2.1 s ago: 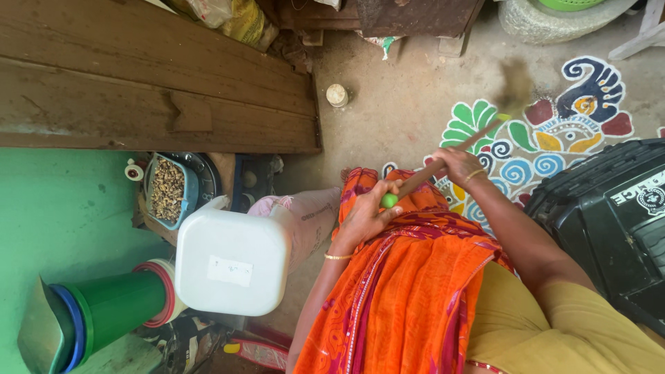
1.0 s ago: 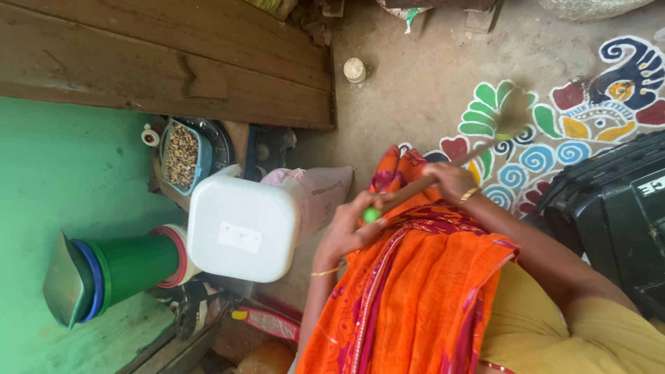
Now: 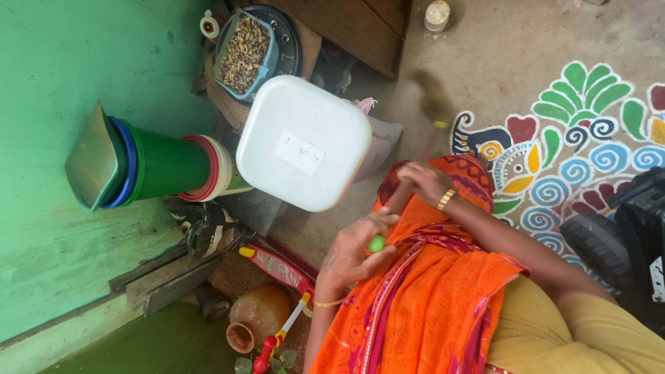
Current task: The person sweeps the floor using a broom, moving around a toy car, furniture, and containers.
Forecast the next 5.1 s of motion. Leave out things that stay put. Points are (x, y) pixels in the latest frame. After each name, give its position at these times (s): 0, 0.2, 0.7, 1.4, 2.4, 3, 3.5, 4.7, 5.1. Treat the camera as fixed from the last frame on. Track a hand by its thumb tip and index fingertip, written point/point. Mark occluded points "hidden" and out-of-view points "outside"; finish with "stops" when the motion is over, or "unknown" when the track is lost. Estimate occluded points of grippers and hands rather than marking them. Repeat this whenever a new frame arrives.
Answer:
broom with brown handle and green tip: (423, 159) (461, 168) (400, 163) (459, 190) (526, 266) (609, 289) (585, 297) (623, 189) (647, 99)
left hand: (394, 245)/(385, 230) (405, 246)/(397, 231) (381, 302)/(361, 288) (409, 277)/(403, 259) outside/(494, 338) outside outside (529, 258)/(534, 231) (562, 205)/(557, 168)
right hand: (409, 180)/(403, 176) (439, 186)/(433, 182) (392, 188)/(384, 183) (443, 208)/(438, 202) (492, 271)/(486, 264) (542, 276)/(543, 272) (525, 285)/(521, 281) (549, 196)/(549, 186) (561, 128)/(560, 118)

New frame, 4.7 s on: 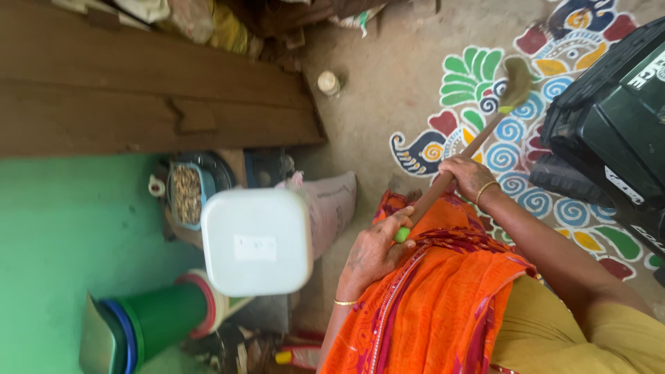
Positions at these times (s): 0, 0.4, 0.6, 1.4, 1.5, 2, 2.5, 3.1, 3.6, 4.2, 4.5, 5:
broom with brown handle and green tip: (469, 152) (422, 93) (427, 68) outside outside outside outside outside outside outside outside outside
left hand: (415, 246)/(405, 224) (381, 203)/(367, 179) (385, 151)/(372, 131) outside outside outside outside outside outside outside outside outside
right hand: (448, 178)/(442, 171) (413, 129)/(404, 124) (415, 110)/(408, 104) outside outside outside outside outside outside outside outside outside

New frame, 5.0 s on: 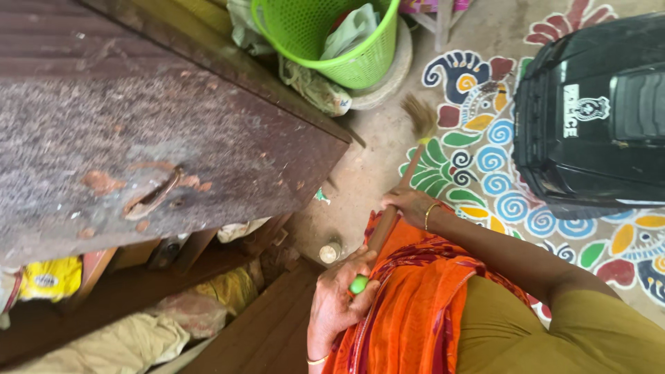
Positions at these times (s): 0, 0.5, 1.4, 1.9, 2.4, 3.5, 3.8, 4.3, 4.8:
broom with brown handle and green tip: (406, 179) (447, 151) (438, 154) (361, 190) (425, 165) (436, 166) (381, 184) (415, 170) (404, 165)
left hand: (377, 283)/(365, 271) (391, 266)/(387, 246) (393, 279)/(390, 259) (386, 298)/(373, 280) (396, 278)/(391, 259) (390, 289)/(382, 268) (394, 317)/(378, 287) (391, 282)/(384, 256) (393, 279)/(383, 257)
right hand: (395, 206)/(387, 207) (428, 181)/(421, 178) (420, 187)/(414, 184) (366, 212)/(359, 212) (413, 189)/(409, 190) (417, 191)/(409, 190) (376, 209)/(371, 208) (406, 194)/(401, 196) (399, 186)/(393, 187)

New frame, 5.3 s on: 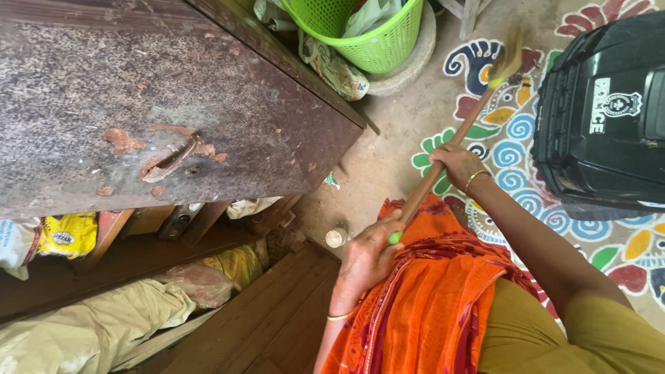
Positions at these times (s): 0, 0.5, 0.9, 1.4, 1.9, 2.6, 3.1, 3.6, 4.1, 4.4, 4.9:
broom with brown handle and green tip: (456, 139) (447, 161) (450, 146) (377, 172) (456, 147) (488, 147) (460, 163) (432, 175) (441, 239) (444, 192) (486, 328)
left hand: (402, 240)/(400, 223) (415, 256)/(409, 230) (394, 258)/(392, 237) (409, 287)/(399, 255) (396, 252)/(395, 232) (431, 253)/(430, 227) (402, 267)/(409, 232) (301, 242)/(322, 219) (352, 237)/(366, 225) (345, 245)/(360, 227) (402, 291)/(423, 283)
right hand: (440, 161)/(434, 161) (430, 180)/(428, 181) (426, 169)/(427, 173) (380, 197)/(377, 196) (436, 171)/(432, 173) (461, 180)/(454, 174) (431, 192)/(422, 186) (401, 191)/(396, 182) (408, 227)/(411, 215) (412, 190)/(411, 180) (445, 279)/(449, 270)

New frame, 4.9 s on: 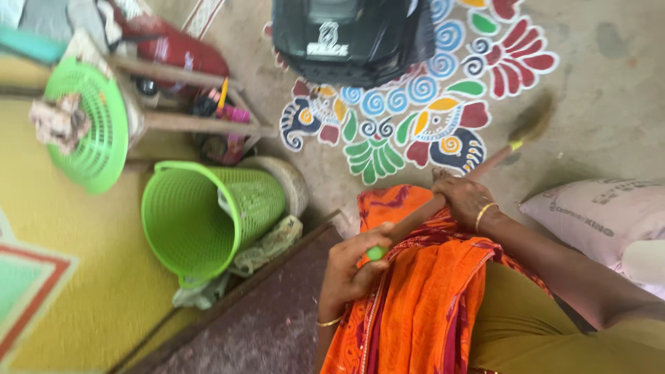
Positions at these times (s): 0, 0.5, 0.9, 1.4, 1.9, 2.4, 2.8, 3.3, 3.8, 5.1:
broom with brown handle and green tip: (475, 172) (456, 123) (572, 158) (536, 79) (632, 70) outside outside outside outside outside
left hand: (389, 266)/(386, 243) (421, 256)/(418, 232) (471, 210)/(473, 187) (485, 165)/(490, 141) (525, 86)/(546, 60) outside outside outside outside outside
right hand: (443, 195)/(433, 189) (428, 160)/(421, 151) (503, 180)/(492, 167) (471, 124)/(471, 106) (547, 109)/(544, 91) (587, 30)/(596, 6) outside outside outside outside

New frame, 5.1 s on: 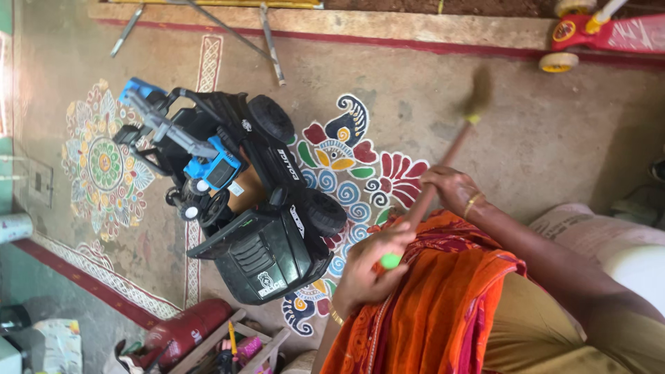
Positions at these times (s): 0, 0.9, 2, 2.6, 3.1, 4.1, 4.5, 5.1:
broom with brown handle and green tip: (449, 157) (414, 205) (521, 201) (509, 169) (635, 156) (450, 166) (442, 151) (278, 133)
left hand: (405, 262)/(400, 251) (364, 302)/(357, 294) (416, 270)/(417, 249) (441, 269)/(443, 253) (522, 219)/(537, 202) (444, 305)/(439, 292) (387, 241)/(383, 223) (273, 235)/(260, 219)
right hand: (430, 186)/(418, 181) (404, 231)/(392, 222) (469, 219)/(471, 210) (464, 191)/(461, 184) (573, 171)/(567, 165) (431, 202)/(422, 191) (426, 176)/(421, 172) (297, 163)/(292, 160)

